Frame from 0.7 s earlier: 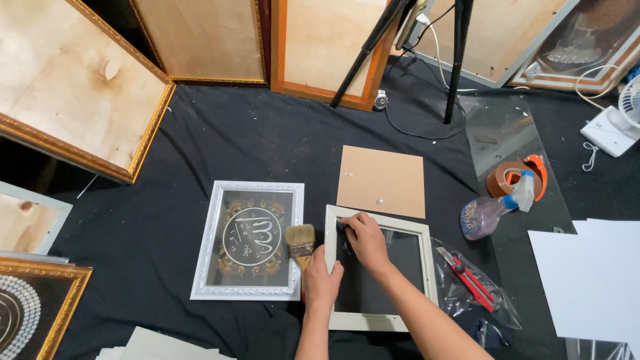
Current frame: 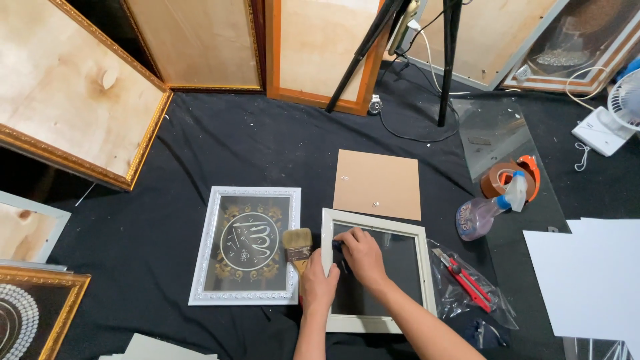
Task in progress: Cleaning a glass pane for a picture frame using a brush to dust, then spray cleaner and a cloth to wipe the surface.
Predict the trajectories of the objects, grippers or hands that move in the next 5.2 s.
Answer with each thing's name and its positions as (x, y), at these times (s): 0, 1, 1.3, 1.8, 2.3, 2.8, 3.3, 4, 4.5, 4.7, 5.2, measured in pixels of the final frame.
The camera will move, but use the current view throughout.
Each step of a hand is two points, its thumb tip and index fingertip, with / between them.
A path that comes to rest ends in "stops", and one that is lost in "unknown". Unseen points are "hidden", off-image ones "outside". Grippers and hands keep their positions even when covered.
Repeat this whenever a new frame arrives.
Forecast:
small dark wiping cloth: (340, 248) (344, 277) (342, 302) (343, 304) (345, 263) (345, 230) (350, 234) (412, 248) (386, 249) (349, 244) (378, 261)
right hand: (346, 243)/(338, 239) (349, 274)/(339, 271) (349, 303)/(338, 300) (348, 300)/(338, 302) (349, 258)/(339, 259) (347, 227)/(340, 223) (356, 229)/(350, 224) (417, 244)/(414, 236) (391, 244)/(393, 239) (350, 244)/(351, 236) (380, 255)/(382, 245)

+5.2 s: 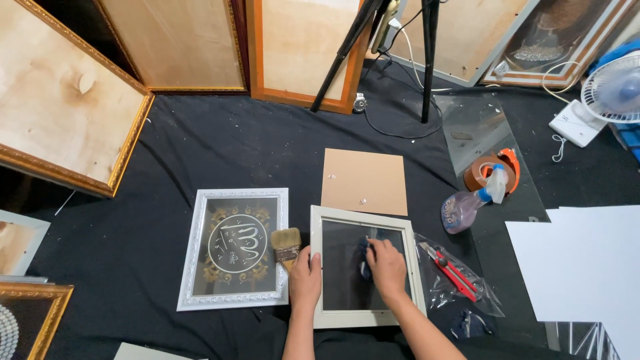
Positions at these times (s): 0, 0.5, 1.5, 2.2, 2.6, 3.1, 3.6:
small dark wiping cloth: (367, 256) (392, 263) (396, 279) (329, 277) (350, 290) (395, 291) (325, 290)
right hand: (369, 250)/(370, 241) (398, 256)/(401, 250) (402, 275)/(402, 266) (331, 283)/(331, 274) (355, 288)/(350, 283) (403, 293)/(397, 285) (335, 292)/(325, 288)

